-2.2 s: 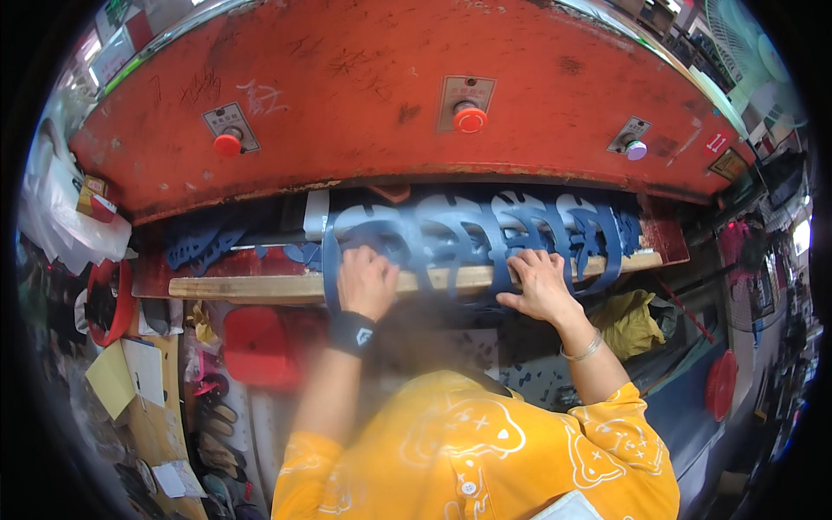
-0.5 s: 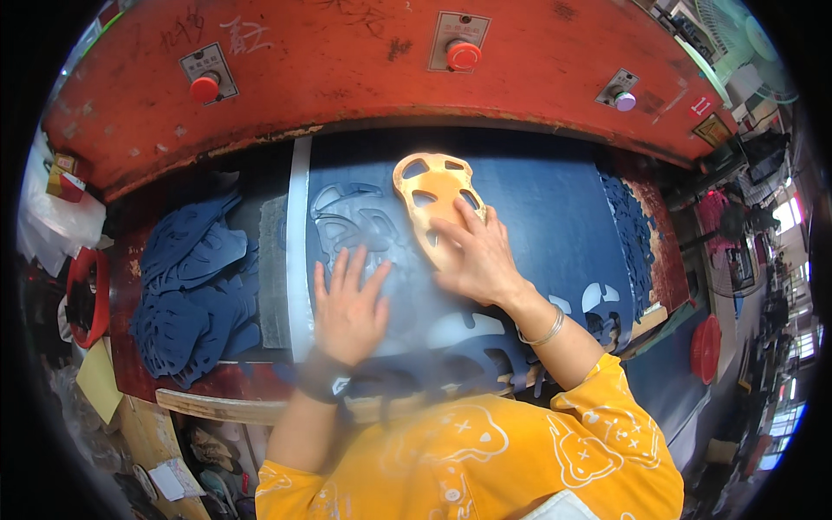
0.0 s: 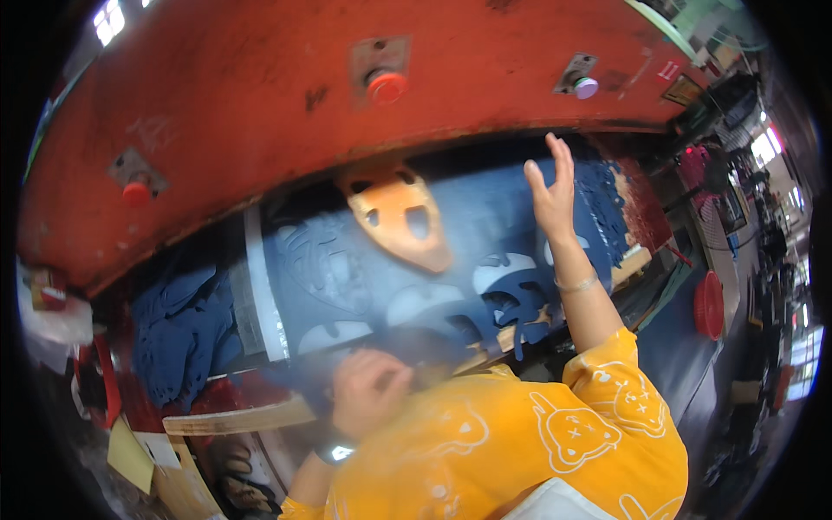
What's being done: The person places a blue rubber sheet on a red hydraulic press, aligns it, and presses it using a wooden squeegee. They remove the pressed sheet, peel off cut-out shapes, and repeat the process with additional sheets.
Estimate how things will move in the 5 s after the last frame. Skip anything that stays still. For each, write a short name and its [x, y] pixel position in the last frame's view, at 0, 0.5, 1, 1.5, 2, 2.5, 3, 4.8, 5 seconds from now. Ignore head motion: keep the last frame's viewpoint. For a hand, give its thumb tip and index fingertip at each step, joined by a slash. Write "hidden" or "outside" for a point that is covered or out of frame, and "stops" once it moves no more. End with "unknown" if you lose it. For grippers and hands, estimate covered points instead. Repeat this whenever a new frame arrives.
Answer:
orange cutting die: [397, 216] [397, 216] [397, 216] [397, 216] [398, 212] [459, 223] [479, 208] hidden hidden
blue rubber sheet: [435, 266] [432, 222] [439, 208] [441, 225] [455, 270] [455, 270] [455, 270] [432, 200] [431, 203]
sliding press table with wooden edge: [403, 286] [418, 244] [418, 237] [422, 254] [426, 284] [426, 284] [426, 284] [414, 231] [412, 233]
left hand: [404, 371]/[397, 377] [402, 276]/[392, 274] [397, 257]/[388, 258] [402, 289]/[397, 287] [426, 253]/[366, 227] [452, 305]/[408, 267] [456, 302]/[448, 274] [391, 229]/[371, 217] [393, 230]/[373, 220]
right hand: [528, 164]/[550, 136] [577, 80]/[607, 79] [491, 252]/[487, 226] [506, 289]/[497, 257] [413, 278]/[410, 221] [494, 263]/[465, 209] [494, 271]/[485, 223] [502, 217]/[515, 200] [503, 220]/[515, 198]

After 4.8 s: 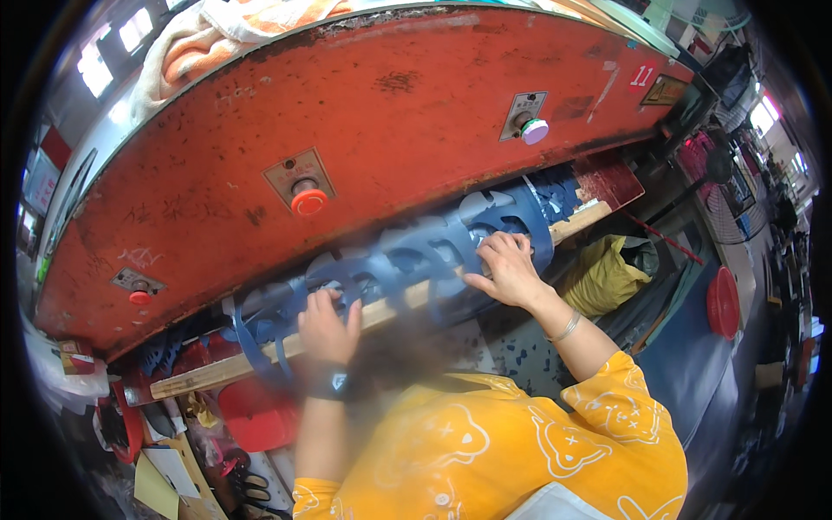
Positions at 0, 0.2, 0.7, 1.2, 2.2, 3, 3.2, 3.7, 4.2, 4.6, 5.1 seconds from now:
orange cutting die: hidden hidden [419, 241] [433, 289] [522, 290] [528, 265] [528, 265] [497, 209] hidden hidden hidden
blue rubber sheet: [397, 266] [396, 269] [405, 304] [431, 315] [431, 315] [431, 315] [431, 315] [416, 285] [411, 278] [407, 267] [411, 276]
sliding press table with wooden edge: [390, 289] [389, 289] [406, 317] [417, 335] [417, 335] [417, 335] [422, 325] [405, 308] [404, 299] [400, 294] [396, 288]
left hand: [355, 304]/[335, 295] [358, 304]/[337, 297] [383, 382]/[367, 376] [456, 342]/[404, 299] [471, 364]/[447, 322] [426, 369]/[418, 333] [373, 413]/[373, 405] [381, 362]/[369, 360] [363, 321]/[354, 320] [356, 318]/[346, 316] [356, 311]/[344, 315]
right hand: [468, 278]/[482, 257] [469, 280]/[482, 254] [512, 320]/[519, 305] [444, 349]/[438, 294] [500, 263]/[505, 226] [591, 274]/[585, 270] [614, 267]/[619, 243] [502, 237]/[512, 218] [536, 118]/[582, 104] [514, 220]/[514, 215] [485, 269]/[483, 256]

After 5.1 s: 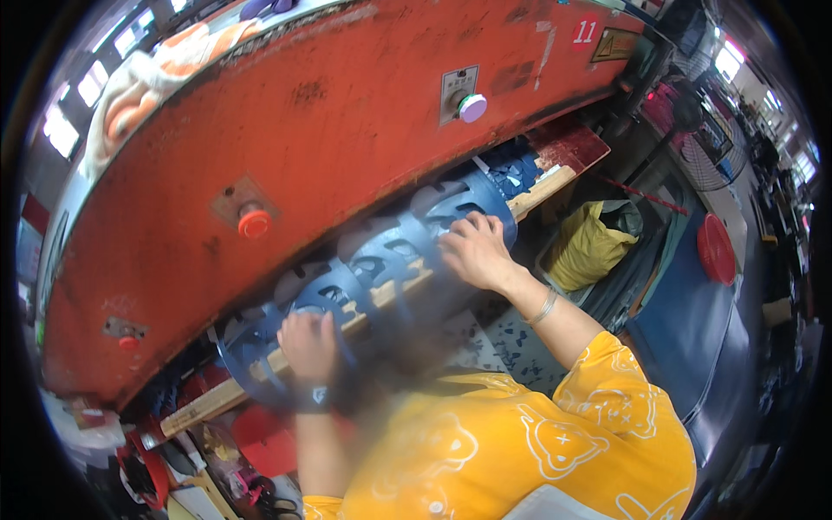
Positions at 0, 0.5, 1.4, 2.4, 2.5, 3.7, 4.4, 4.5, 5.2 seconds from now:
orange cutting die: hidden [442, 203] [504, 253] [569, 215] [569, 215] [579, 233] stops
blue rubber sheet: [370, 273] [377, 302] [423, 361] [423, 361] [423, 361] [515, 321] [483, 312] [480, 316] [464, 325]
sliding press table with wooden edge: [377, 289] [383, 302] [410, 317] stops
blue rubber cut-out pieces: hidden hidden [504, 313] [504, 313] [504, 313] [555, 259] [348, 217] [304, 206] [482, 242]
left hand: [329, 317]/[319, 323] [369, 377]/[359, 382] [514, 314]/[476, 271] [319, 359]/[307, 343] [286, 374]/[272, 360] [490, 241]/[479, 201] [278, 236]/[280, 201] [238, 239]/[244, 205] [446, 252]/[424, 197]
right hand: [449, 254]/[445, 241] [508, 272]/[496, 259] [520, 280]/[504, 226] [571, 257]/[565, 220] [568, 248]/[566, 214] [560, 255]/[553, 247] [533, 277]/[529, 271] [538, 291]/[534, 286] [498, 242]/[496, 230]

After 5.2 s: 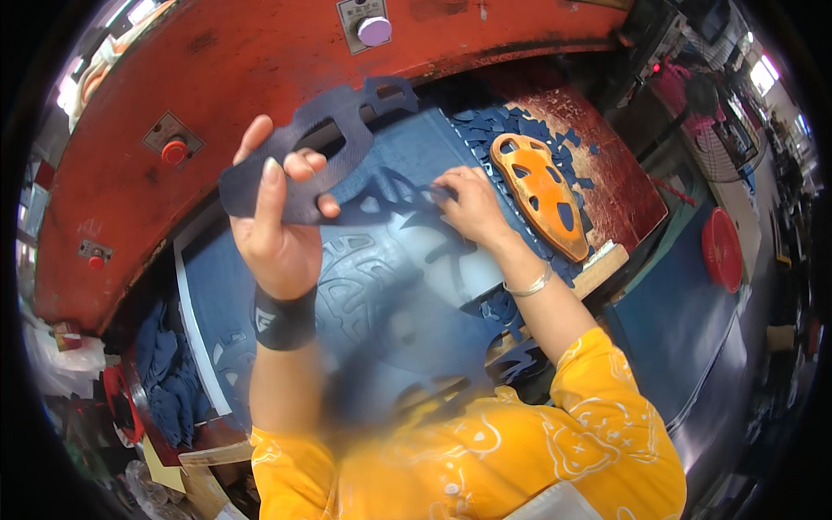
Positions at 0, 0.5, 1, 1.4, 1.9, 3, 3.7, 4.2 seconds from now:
blue rubber sheet: [364, 279] [366, 281] [349, 287] [341, 281] [339, 320] stops
blue rubber cut-out pieces: [312, 162] [272, 186] [77, 218] [353, 332] [271, 273] [282, 278] [287, 261] [280, 259]
left hand: [263, 170]/[263, 123] [203, 196]/[198, 162] [70, 236]/[75, 217] [418, 386]/[431, 346] [248, 246]/[257, 220] [297, 302]/[279, 214] [319, 282]/[301, 209] [282, 211]/[292, 185]
right hand: [435, 198]/[436, 185] [433, 195]/[443, 174] [445, 201]/[429, 169] [447, 193]/[436, 179] [334, 296]/[339, 263] [336, 308]/[315, 269] [332, 287]/[314, 241] [329, 260]/[319, 247]

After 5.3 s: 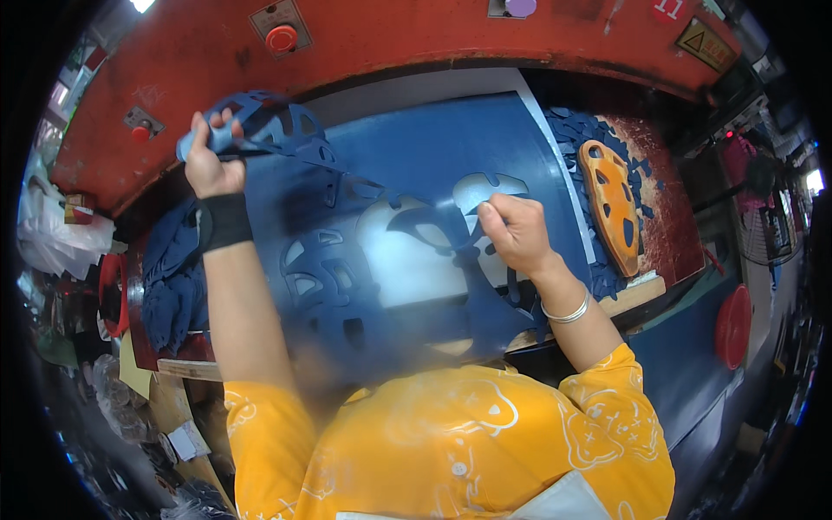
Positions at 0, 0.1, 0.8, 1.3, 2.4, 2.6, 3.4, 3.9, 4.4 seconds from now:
blue rubber sheet: [410, 227] [404, 229] [385, 232] [364, 237] [363, 238] [358, 241] [351, 234] [354, 233] [297, 221]
blue rubber cut-out pieces: [260, 130] [242, 111] [316, 97] [181, 99] [148, 187] [75, 222] [209, 298] [188, 218] [181, 204]
left hand: [196, 122]/[205, 116] [187, 110]/[192, 101] [233, 85]/[258, 27] [148, 118]/[159, 66] [104, 201]/[104, 198] [55, 236]/[48, 225] [174, 315]/[154, 285] [136, 200]/[142, 187] [141, 211]/[141, 186]
right hand: [479, 214]/[491, 230] [474, 216]/[488, 230] [406, 197]/[413, 184] [419, 165]/[422, 154] [439, 164]/[435, 161] [437, 167]/[435, 161] [440, 172]/[438, 167] [435, 173]/[434, 169] [176, 275]/[180, 248]

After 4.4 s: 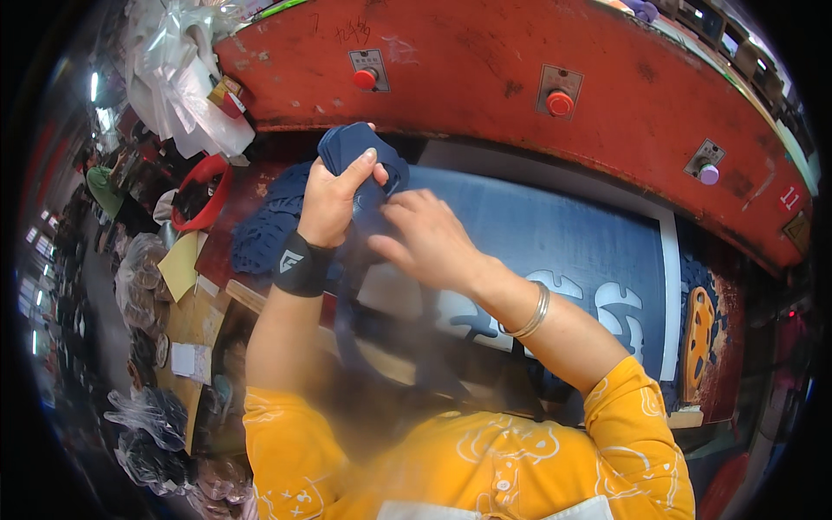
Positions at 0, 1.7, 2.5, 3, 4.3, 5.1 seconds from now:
orange cutting die: [699, 341] [699, 341] [699, 341] [700, 323] [686, 419] [550, 238]
blue rubber sheet: [526, 260] [526, 260] [504, 285] [530, 299] [520, 283] [520, 283]
blue rubber cut-out pieces: [364, 166] [365, 111] [327, 185] stops
left hand: [373, 152]/[374, 128] [376, 87]/[348, 52] [321, 206]/[307, 165] [429, 274]/[426, 233] [421, 268]/[415, 231] [419, 262]/[411, 232]
right hand: [371, 234]/[383, 211] [480, 207]/[463, 183] [638, 297]/[645, 271] [683, 356]/[703, 336] [690, 425]/[685, 385] [553, 312]/[582, 241]

